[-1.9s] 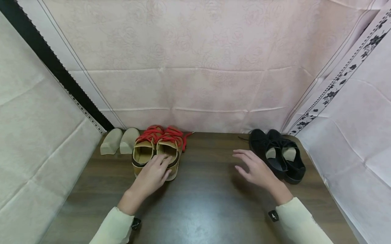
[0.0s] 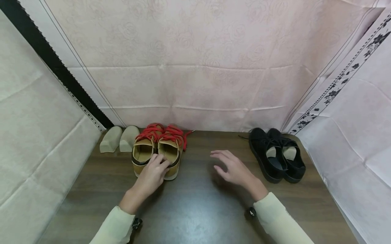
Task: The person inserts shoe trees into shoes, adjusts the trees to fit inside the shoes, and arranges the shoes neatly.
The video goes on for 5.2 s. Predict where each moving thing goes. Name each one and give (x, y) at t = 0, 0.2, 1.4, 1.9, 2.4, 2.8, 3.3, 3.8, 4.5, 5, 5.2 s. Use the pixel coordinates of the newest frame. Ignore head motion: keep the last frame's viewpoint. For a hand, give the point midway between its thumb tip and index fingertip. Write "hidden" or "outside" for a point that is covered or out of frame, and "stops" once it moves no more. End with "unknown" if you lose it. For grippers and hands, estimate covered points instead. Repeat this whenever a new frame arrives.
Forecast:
tan shoe with red laces: (170, 151) (172, 152) (182, 154) (191, 155) (198, 156) (204, 156) (210, 158) (215, 161) (217, 164) stops
left hand: (168, 167) (170, 168) (182, 170) (190, 171) (198, 171) (204, 173) (213, 177) (218, 181) stops
right hand: (211, 161) (210, 161) (207, 162) (211, 160) (213, 159) (217, 157) (221, 155) (222, 158) (225, 161) stops

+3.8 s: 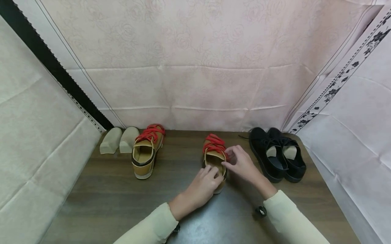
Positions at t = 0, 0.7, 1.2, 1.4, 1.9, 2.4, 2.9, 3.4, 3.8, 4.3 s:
left hand: (218, 181) (220, 184) (220, 184) (219, 183) (206, 172) (190, 160) (172, 153) (149, 144) (134, 141) (124, 137)

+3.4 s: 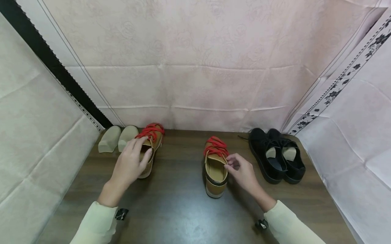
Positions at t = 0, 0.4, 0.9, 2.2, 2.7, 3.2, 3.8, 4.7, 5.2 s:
left hand: (148, 144) (133, 140) (123, 136) (124, 139) (124, 140) (124, 140) (123, 141) (116, 140) (113, 137)

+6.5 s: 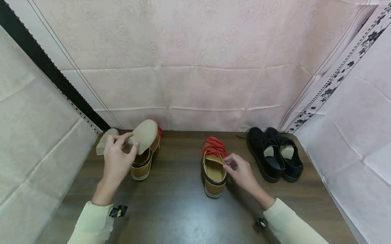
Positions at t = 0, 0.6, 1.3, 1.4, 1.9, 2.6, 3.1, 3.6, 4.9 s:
beige foam shoe tree: (143, 136) (156, 140) (170, 147) (172, 149) (182, 153) (196, 164) (200, 170) (205, 175) (213, 173)
left hand: (133, 139) (147, 143) (160, 150) (162, 151) (172, 154) (186, 162) (192, 168) (198, 172) (213, 168)

